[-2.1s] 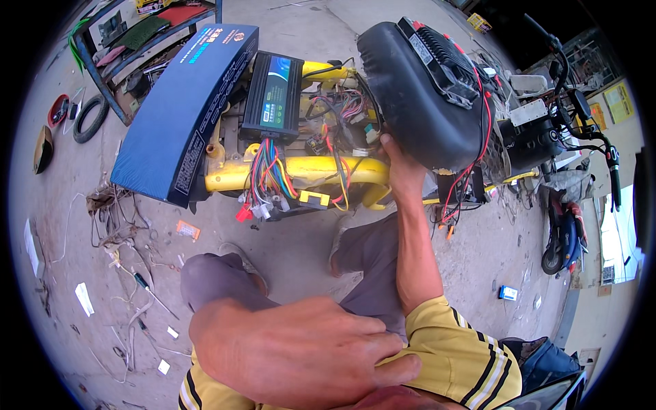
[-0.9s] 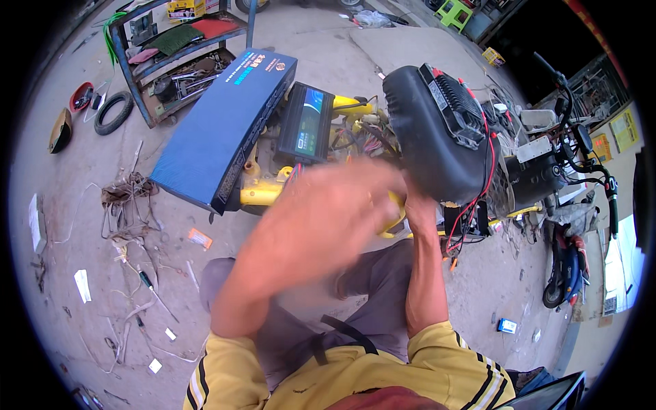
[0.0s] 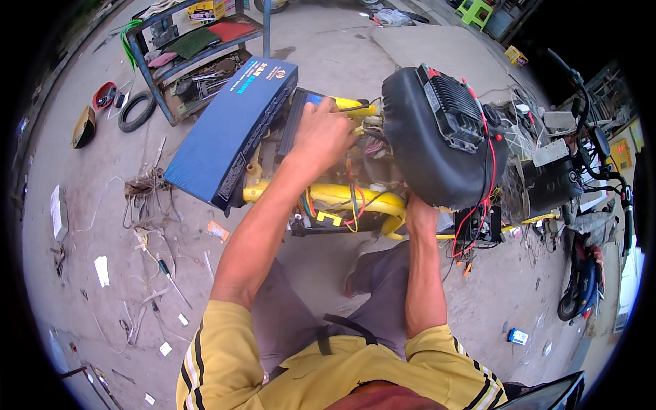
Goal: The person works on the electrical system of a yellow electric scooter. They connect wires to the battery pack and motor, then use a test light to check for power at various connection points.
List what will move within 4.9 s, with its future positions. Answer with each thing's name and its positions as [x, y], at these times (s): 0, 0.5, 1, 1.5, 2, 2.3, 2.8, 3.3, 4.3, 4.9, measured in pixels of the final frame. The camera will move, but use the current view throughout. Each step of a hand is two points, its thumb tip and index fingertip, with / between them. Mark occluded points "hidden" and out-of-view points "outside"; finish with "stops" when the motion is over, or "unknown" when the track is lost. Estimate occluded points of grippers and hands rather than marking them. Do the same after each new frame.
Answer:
wire with yellow connector: [358, 130] [360, 128] [352, 128] [357, 127] [367, 125] [375, 120] [372, 111] [375, 120] stops
left hand: [351, 140]/[347, 132] [350, 136]/[352, 126] [345, 132]/[352, 121] [349, 133]/[356, 123] [362, 136]/[359, 124] [369, 129]/[362, 126] [368, 123]/[373, 113] [362, 132]/[376, 108] [355, 121]/[368, 109] [364, 124]/[370, 110]
right hand: [415, 182]/[414, 174] [416, 181]/[417, 171] [407, 176]/[403, 166] [405, 173]/[401, 168] [404, 179]/[404, 167] [389, 156]/[391, 137] [377, 135]/[379, 116] [375, 134]/[385, 119] [378, 133]/[388, 118] [382, 141]/[395, 119]

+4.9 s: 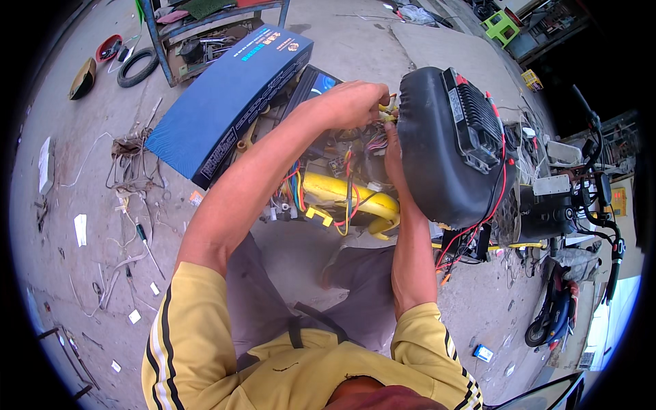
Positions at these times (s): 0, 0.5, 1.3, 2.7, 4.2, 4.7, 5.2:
left hand: [372, 116]/[381, 103] [374, 109]/[378, 100] [355, 372]/[380, 365] [316, 404]/[351, 403] [334, 391]/[368, 390] stops
right hand: [387, 137]/[405, 117] [392, 138]/[407, 118] [412, 261]/[411, 254] [417, 257]/[417, 253] unknown

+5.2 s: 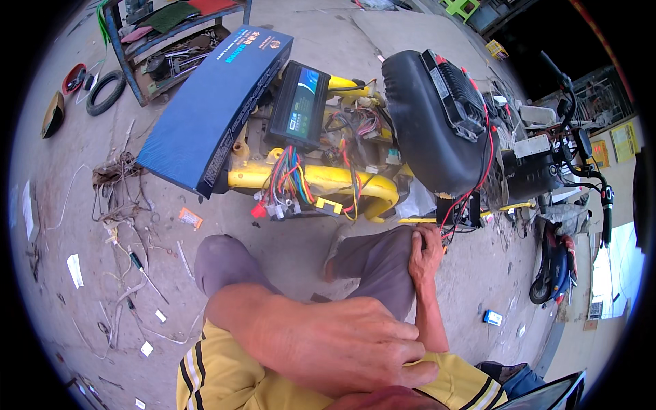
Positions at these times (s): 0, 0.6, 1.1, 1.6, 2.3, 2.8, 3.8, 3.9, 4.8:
left hand: [382, 376]/[415, 363] [383, 383]/[411, 370] [385, 387]/[411, 373] [363, 375]/[401, 364] [369, 344]/[378, 334] [350, 317]/[354, 308] [303, 283]/[306, 277] [303, 283]/[306, 277] [297, 287]/[301, 280]
right hand: [418, 234]/[417, 230] [419, 233]/[418, 229] [418, 234]/[417, 230] [413, 234]/[414, 230] [459, 254]/[459, 250] [460, 185]/[462, 182] [453, 171]/[453, 167] [451, 170]/[453, 167] [456, 175]/[460, 179]

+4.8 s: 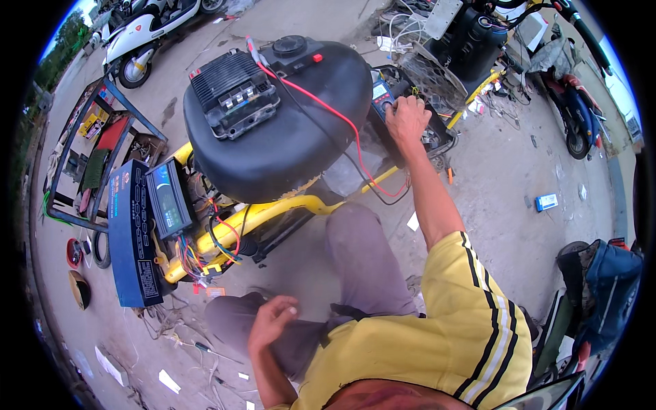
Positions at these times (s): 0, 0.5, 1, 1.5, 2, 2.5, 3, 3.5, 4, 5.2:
red and grey multimeter probe: [253, 51] [253, 51] [253, 51] [253, 51] [276, 19] [295, 297] [273, 306] [284, 298] [296, 243] [261, 208]
black and grey multimeter probe: [260, 57] [260, 57] [260, 57] [260, 57] [275, 30] [301, 305] [277, 308] [289, 300] [301, 256] [279, 221]
wire with yellow connector: [203, 156] [203, 156] [203, 156] [203, 156] [203, 156] [203, 156] [203, 156] [203, 156] [203, 156] [221, 133]
left hand: [294, 311]/[296, 303] [295, 310]/[297, 302] [296, 310]/[297, 302] [300, 302]/[302, 294] [304, 303]/[306, 295] [297, 325]/[287, 291] [272, 310]/[270, 293] [281, 302]/[280, 289] [189, 206]/[191, 194] [217, 157]/[218, 142]
right hand: [388, 106]/[396, 106] [383, 108]/[393, 107] [383, 104]/[392, 103] [297, 35]/[308, 36] [306, 24]/[309, 20] [351, 285]/[342, 279] [337, 334]/[330, 298] [307, 292]/[285, 279] [313, 253]/[301, 225] [263, 218]/[263, 200]

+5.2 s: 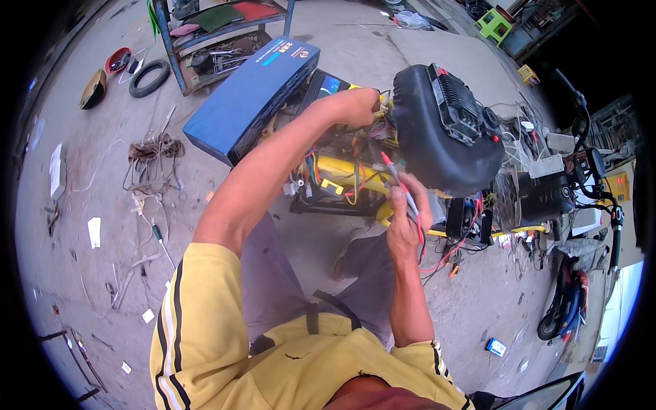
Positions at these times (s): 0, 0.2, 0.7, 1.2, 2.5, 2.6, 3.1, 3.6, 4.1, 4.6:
red and grey multimeter probe: [399, 181] [394, 178] [388, 163] [379, 151] [374, 130] [374, 129] [375, 127] [373, 123] [369, 122] [361, 135]
wire with yellow connector: [380, 106] [380, 103] [378, 105] [370, 105] stops
left hand: [367, 117]/[372, 108] [371, 120]/[371, 109] [379, 106]/[370, 110] [375, 100]/[372, 103] [375, 97]/[371, 102] [375, 96]/[371, 102] [374, 96]/[370, 102] [373, 96]/[370, 100] [370, 107]/[369, 97] [368, 110]/[371, 97]
right hand: [394, 188]/[398, 178] [389, 184]/[394, 172] [380, 171]/[389, 155] [374, 164]/[381, 149] [372, 157]/[373, 138] [372, 157]/[373, 137] [371, 156]/[374, 136] [370, 152]/[373, 132] [367, 148]/[371, 128] [367, 154]/[374, 134]

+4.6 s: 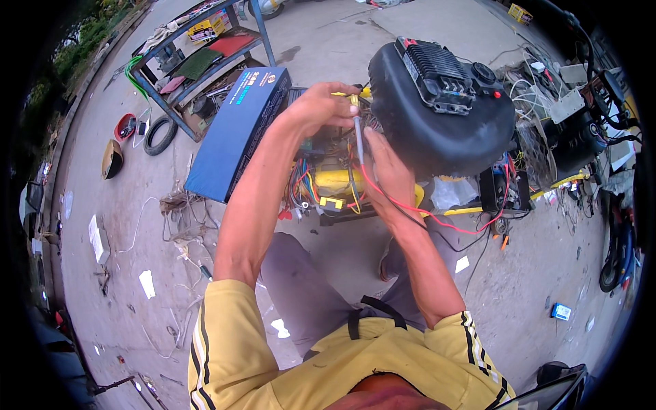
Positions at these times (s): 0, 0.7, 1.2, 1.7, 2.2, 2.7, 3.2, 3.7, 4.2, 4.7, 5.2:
red and grey multimeter probe: [359, 135] [348, 137] [344, 139] [341, 140] [325, 137] [320, 137] [317, 138] [324, 143] [386, 214] [437, 272] [434, 273]
black and grey multimeter probe: hidden [373, 157] [372, 145] [369, 143] [353, 145] hidden hidden hidden [425, 203] [456, 208] [452, 212]
wire with yellow connector: [354, 100] [354, 98] [354, 100] [353, 101] [343, 98] [336, 99] [332, 98] [325, 95] [347, 96] [348, 102] [350, 107]
left hand: [356, 108]/[358, 93] [353, 107]/[357, 92] [355, 106]/[360, 93] [352, 107]/[357, 94] [339, 105]/[347, 92] [335, 107]/[344, 94] [331, 109]/[342, 96] [330, 100]/[335, 91] [346, 105]/[346, 92] [343, 115]/[348, 100] [347, 118]/[352, 107]
right hand: [366, 155]/[364, 133] [362, 158]/[372, 139] [364, 144]/[370, 126] [363, 142]/[367, 124] [356, 135]/[364, 118] [357, 129]/[364, 114] [354, 132]/[354, 119] [359, 169]/[364, 148] [417, 196]/[408, 185] [469, 209]/[456, 200] [465, 213]/[453, 204]

